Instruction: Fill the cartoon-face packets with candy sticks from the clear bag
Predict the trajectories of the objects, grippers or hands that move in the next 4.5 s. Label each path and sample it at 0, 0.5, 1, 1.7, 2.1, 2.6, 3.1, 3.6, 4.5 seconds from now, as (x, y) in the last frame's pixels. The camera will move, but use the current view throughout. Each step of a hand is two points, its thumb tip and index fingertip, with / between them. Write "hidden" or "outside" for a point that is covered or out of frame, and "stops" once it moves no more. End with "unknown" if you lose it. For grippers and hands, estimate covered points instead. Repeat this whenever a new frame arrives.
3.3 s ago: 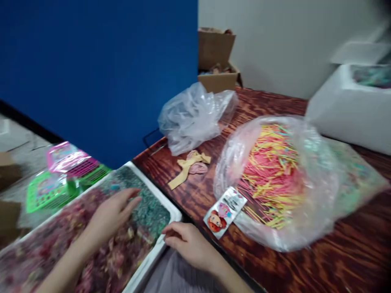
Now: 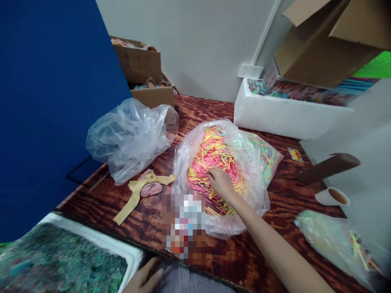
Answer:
cartoon-face packet: (185, 226) (185, 226) (185, 226) (185, 226) (195, 214) (186, 227) (186, 225) (186, 226) (176, 213)
bunch of candy sticks: hidden hidden hidden (208, 206) (214, 210) (215, 210) (210, 211) (213, 210) (216, 212)
left hand: (162, 269)/(164, 266) (175, 219)/(178, 223) (177, 223)/(182, 224) (203, 208)/(204, 199) (201, 215)/(200, 198) (183, 211)/(179, 213) (181, 209)/(179, 204) (179, 207)/(181, 207) (174, 199)/(174, 199)
right hand: (208, 175)/(207, 178) (194, 165)/(195, 165) unknown

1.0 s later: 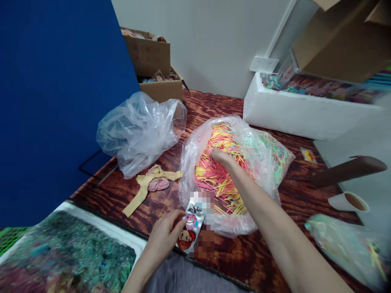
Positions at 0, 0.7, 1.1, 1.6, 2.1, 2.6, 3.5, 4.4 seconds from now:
cartoon-face packet: (192, 225) (192, 225) (205, 211) (194, 222) (194, 220) (193, 221) (185, 209) (193, 219)
bunch of candy sticks: hidden (215, 203) (221, 207) (222, 208) (217, 208) (220, 207) (224, 210) (224, 215)
left hand: (185, 219)/(189, 219) (211, 206)/(212, 196) (209, 212)/(208, 195) (190, 207)/(186, 208) (188, 204)/(186, 199) (186, 203)/(188, 203) (182, 195)/(182, 194) (189, 203)/(187, 210)

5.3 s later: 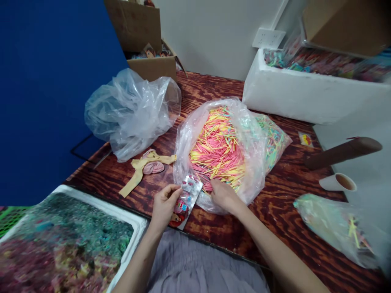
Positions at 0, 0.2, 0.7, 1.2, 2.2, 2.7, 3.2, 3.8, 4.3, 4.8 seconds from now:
cartoon-face packet: (185, 200) (185, 202) (194, 197) (192, 201) (184, 205) (157, 172) stops
cartoon-face packet: (181, 200) (181, 200) (181, 200) (181, 200) (181, 200) (181, 200) (181, 200) (181, 200) (181, 200) (188, 202)
bunch of candy sticks: (209, 186) (215, 183) (215, 175) (209, 177) (186, 199) (158, 168) hidden hidden (157, 169) (157, 169)
bunch of candy sticks: hidden hidden hidden hidden hidden hidden hidden (213, 173) (214, 188) (214, 191)
left hand: (182, 190)/(181, 192) (181, 190)/(184, 192) (196, 191)/(198, 196) (196, 194)/(201, 196) (187, 193)/(190, 189) (154, 161)/(156, 162) unknown
right hand: (213, 191)/(210, 188) (216, 189)/(214, 188) (221, 167)/(219, 167) (204, 172)/(202, 176) (193, 193)/(186, 190) (207, 159)/(205, 159) (208, 155)/(205, 156) (211, 172)/(210, 175) (211, 189)/(207, 191) (211, 190)/(206, 193)

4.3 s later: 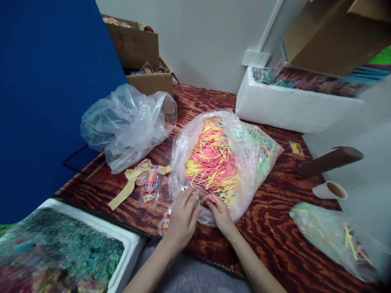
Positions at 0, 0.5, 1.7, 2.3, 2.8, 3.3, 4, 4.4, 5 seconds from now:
cartoon-face packet: (167, 220) (183, 215) (175, 211) (181, 214) (182, 210) (174, 214) (147, 180) (152, 182) (152, 179)
bunch of candy sticks: (210, 199) (209, 203) (209, 203) (212, 195) (202, 188) (181, 209) (149, 177) stops
left hand: (198, 208)/(199, 192) (178, 202)/(177, 205) (172, 197)/(172, 199) (181, 200)/(184, 204) (185, 202)/(190, 204) (181, 203)/(184, 198) (150, 185)/(150, 184) (150, 177)/(149, 173) (153, 178)/(144, 168)
right hand: (206, 201)/(203, 203) (206, 202)/(202, 204) (206, 202)/(202, 204) (212, 192)/(209, 193) (201, 182)/(197, 184) (188, 205)/(184, 197) (193, 154)/(196, 153) (195, 152)/(195, 154) (206, 154)/(205, 157)

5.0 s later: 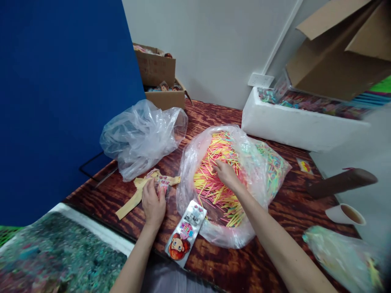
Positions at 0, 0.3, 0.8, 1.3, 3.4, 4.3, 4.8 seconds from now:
cartoon-face packet: (162, 189) (163, 190) (160, 198) stops
cartoon-face packet: (186, 233) (186, 233) (186, 233) (197, 227) (179, 219) (173, 226) (178, 223)
bunch of candy sticks: hidden hidden (216, 204) (219, 212) (219, 218) stops
left hand: (163, 188)/(156, 178) (167, 191)/(162, 180) (208, 207)/(206, 189) (195, 216)/(198, 207) (179, 207)/(177, 207) (176, 207)/(175, 210) (178, 209)/(178, 208)
right hand: (215, 167)/(214, 170) (219, 171)/(217, 173) (211, 207)/(211, 207) (215, 214)/(213, 215) (217, 216)/(213, 217) stops

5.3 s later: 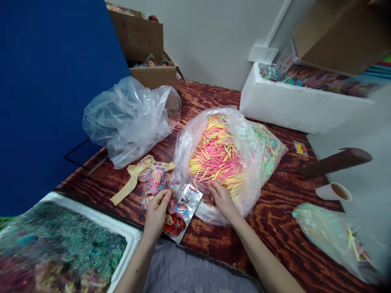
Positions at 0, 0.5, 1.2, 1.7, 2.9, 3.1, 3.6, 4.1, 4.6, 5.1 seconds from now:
cartoon-face packet: (171, 208) (169, 211) (169, 211) (186, 212) (169, 209) (155, 202) (158, 178) (158, 179) (153, 188) (153, 188)
bunch of candy sticks: (211, 186) (198, 180) (211, 178) (212, 180) (170, 204) (155, 196) (158, 174) (158, 176) (154, 183) (154, 183)
left hand: (170, 194)/(172, 193) (168, 197)/(171, 197) (169, 197)/(172, 197) (189, 202)/(193, 205) (170, 195)/(173, 192) (156, 187)/(157, 188) (152, 168)/(153, 167) (152, 170)/(153, 167) (186, 199)/(184, 184) (184, 214)/(180, 211)
right hand: (209, 186)/(210, 192) (204, 185)/(200, 183) (206, 182)/(207, 184) (219, 170)/(215, 172) (189, 185)/(183, 183) (201, 170)/(198, 171) (196, 172)/(194, 173) (200, 177)/(199, 178) (199, 188)/(198, 190) (201, 185)/(200, 187)

